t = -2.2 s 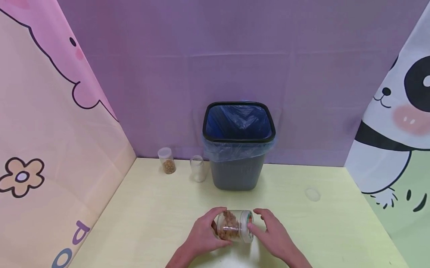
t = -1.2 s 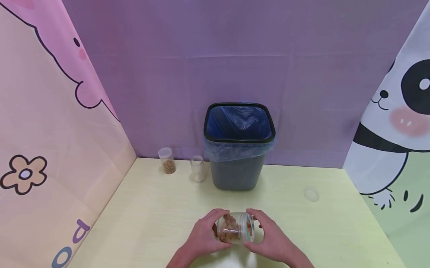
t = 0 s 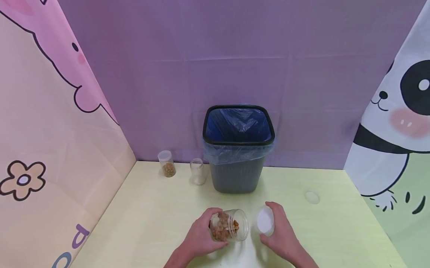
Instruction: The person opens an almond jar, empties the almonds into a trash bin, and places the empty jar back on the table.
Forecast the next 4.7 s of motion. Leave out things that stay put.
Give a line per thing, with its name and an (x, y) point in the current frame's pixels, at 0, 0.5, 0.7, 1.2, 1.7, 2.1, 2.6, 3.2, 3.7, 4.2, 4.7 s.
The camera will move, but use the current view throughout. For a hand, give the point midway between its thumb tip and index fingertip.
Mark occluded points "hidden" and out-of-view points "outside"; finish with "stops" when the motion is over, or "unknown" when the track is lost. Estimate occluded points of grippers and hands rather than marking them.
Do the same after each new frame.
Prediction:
round white jar lid: (265, 221) (270, 219) (272, 218) (270, 222) (269, 217) (275, 207) (284, 191) (292, 183) (293, 183) (292, 185) (293, 187)
right hand: (257, 216) (263, 213) (263, 213) (261, 216) (261, 214) (269, 204) (278, 190) (287, 184) (288, 185) stops

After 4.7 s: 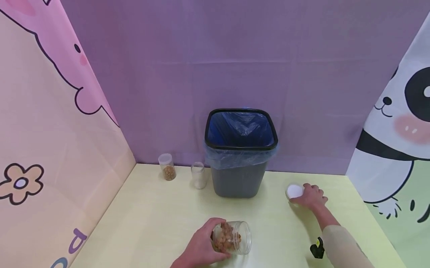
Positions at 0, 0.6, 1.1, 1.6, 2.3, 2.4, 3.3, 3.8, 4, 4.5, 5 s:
wide clear plastic almond jar: (232, 237) (231, 239) (232, 240) (230, 243) (230, 244) (230, 244) (231, 242) (227, 238) (222, 229) (207, 192) (195, 152)
left hand: (222, 235) (223, 235) (222, 236) (221, 235) (221, 237) (221, 237) (222, 236) (218, 231) (213, 223) (198, 191) (188, 155)
right hand: (290, 193) (291, 195) (289, 193) (285, 169) (277, 139) (275, 138) (264, 134) stops

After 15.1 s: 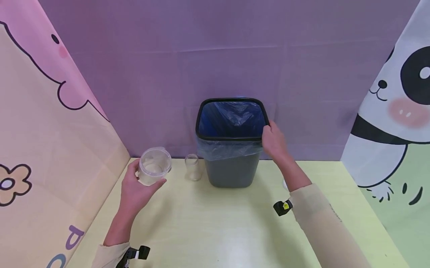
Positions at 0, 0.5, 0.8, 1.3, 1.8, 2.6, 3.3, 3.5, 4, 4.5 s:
wide clear plastic almond jar: (154, 166) (149, 177) (146, 182) (142, 184) (144, 181) (155, 181) (163, 181) (165, 182) (170, 181) (175, 180)
left hand: (151, 169) (147, 180) (144, 184) (142, 186) (143, 184) (153, 183) (161, 183) (162, 183) (166, 182) (171, 182)
right hand: (262, 122) (261, 121) (263, 123) (273, 155) (272, 187) (269, 202) (266, 205) (263, 208) (252, 221) (243, 227)

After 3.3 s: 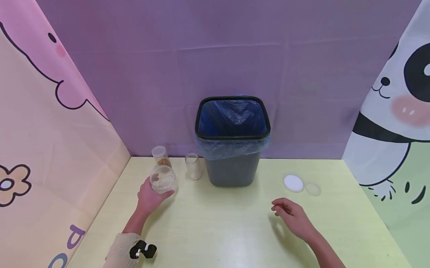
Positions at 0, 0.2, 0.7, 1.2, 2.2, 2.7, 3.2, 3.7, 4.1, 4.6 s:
wide clear plastic almond jar: (163, 180) (165, 181) (170, 180) (175, 179) (180, 180) stops
left hand: (161, 182) (162, 182) (166, 181) (171, 181) (176, 181) (175, 182) (165, 184) (153, 178) (154, 173) (159, 170)
right hand: (266, 205) (263, 208) (252, 221) (243, 226) (245, 225) (246, 223) (241, 219) (230, 209) (230, 213) (233, 211)

